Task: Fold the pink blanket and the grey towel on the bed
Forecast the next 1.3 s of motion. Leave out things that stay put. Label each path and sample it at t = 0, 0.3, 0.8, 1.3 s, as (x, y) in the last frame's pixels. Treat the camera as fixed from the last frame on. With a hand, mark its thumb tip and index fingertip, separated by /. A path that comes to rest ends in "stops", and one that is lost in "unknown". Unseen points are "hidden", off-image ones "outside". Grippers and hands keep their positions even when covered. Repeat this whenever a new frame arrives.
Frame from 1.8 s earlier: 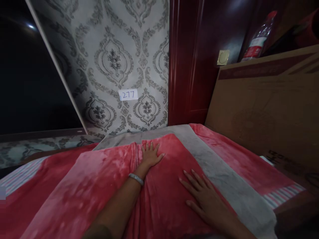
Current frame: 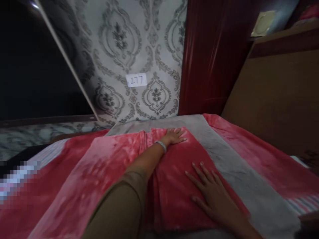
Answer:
left hand: (185, 140)/(184, 132) (168, 146)/(168, 140) (118, 202)/(123, 183) (143, 228)/(142, 208)
right hand: (189, 195)/(184, 173) (189, 193)/(184, 173) (190, 188)/(186, 171) (155, 174)/(151, 170)

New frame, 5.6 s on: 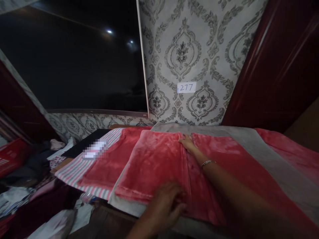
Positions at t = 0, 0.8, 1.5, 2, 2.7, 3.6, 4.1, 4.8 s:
left hand: (182, 201)/(184, 192) (152, 145)/(151, 139) (156, 137)/(152, 133) (180, 144)/(181, 138) (180, 144)/(182, 138) (205, 174)/(204, 179) (206, 177)/(203, 176) (207, 165)/(204, 163)
right hand: (179, 140)/(180, 134) (164, 170)/(163, 156) (164, 169)/(164, 155) (165, 177)/(160, 162) (165, 204)/(158, 177) (222, 213)/(218, 204) (215, 208)/(209, 199) (210, 209)/(201, 197)

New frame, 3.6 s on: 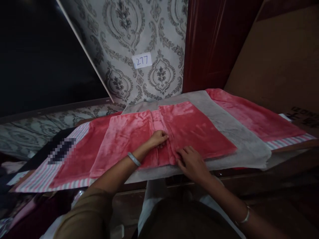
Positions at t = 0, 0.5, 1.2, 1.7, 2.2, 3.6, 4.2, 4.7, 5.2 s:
left hand: (167, 137)/(167, 141) (168, 138)/(166, 139) (168, 129)/(167, 129) (165, 120)/(162, 110) (164, 113)/(163, 105) (183, 135)/(179, 123) (181, 142)/(174, 127) (200, 121)/(195, 113) (192, 125)/(183, 117)
right hand: (178, 157)/(176, 153) (174, 156)/(170, 152) (171, 159)/(165, 154) (172, 156)/(164, 152) (171, 158)/(165, 155) (188, 135)/(186, 125) (200, 120)/(196, 113) (196, 124)/(192, 117) (195, 125)/(192, 119)

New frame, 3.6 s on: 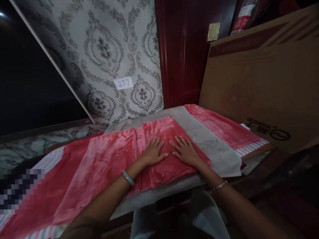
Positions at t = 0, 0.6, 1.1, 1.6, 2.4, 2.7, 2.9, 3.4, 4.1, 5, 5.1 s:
folded pink fleece blanket: (142, 155) (141, 157) (143, 156) (142, 157) (142, 160) (141, 162) (141, 162) (142, 163) (141, 161) (141, 156) (142, 156)
left hand: (167, 153)/(163, 141) (165, 160)/(158, 145) (181, 137)/(175, 129) (175, 141)/(166, 134) (163, 143)/(157, 140) (145, 124)/(144, 126) (144, 126)/(144, 128) (156, 125)/(153, 119) (156, 131)/(149, 128) (172, 160)/(164, 147) (178, 165)/(171, 149)
right hand: (172, 152)/(169, 142) (182, 136)/(177, 129) (178, 140)/(174, 133) (178, 141)/(174, 135) (168, 132)/(167, 127) (168, 132)/(167, 127) (168, 132)/(167, 127) (168, 132)/(167, 127) (168, 132)/(167, 126) (168, 131)/(168, 127) (169, 134)/(168, 129)

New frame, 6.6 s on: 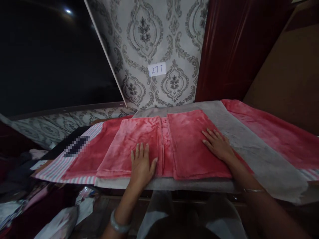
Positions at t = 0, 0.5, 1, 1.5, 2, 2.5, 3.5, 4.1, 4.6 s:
left hand: (156, 159)/(150, 146) (168, 171)/(163, 155) (163, 176)/(162, 156) (160, 175)/(166, 162) (137, 151)/(135, 138) (133, 147)/(131, 139) (134, 127)/(130, 123) (142, 126)/(139, 122) (147, 130)/(143, 125)
right hand: (203, 140)/(202, 132) (202, 139)/(201, 133) (163, 142)/(156, 142) (159, 141)/(155, 138) (156, 150)/(156, 137) stops

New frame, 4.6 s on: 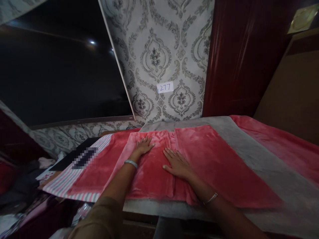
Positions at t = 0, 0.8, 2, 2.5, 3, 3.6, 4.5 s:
right hand: (163, 166)/(163, 152) (165, 167)/(165, 153) (157, 199)/(149, 182) (156, 191)/(151, 185) (156, 193)/(158, 198) (145, 189)/(142, 190) (145, 188)/(141, 191)

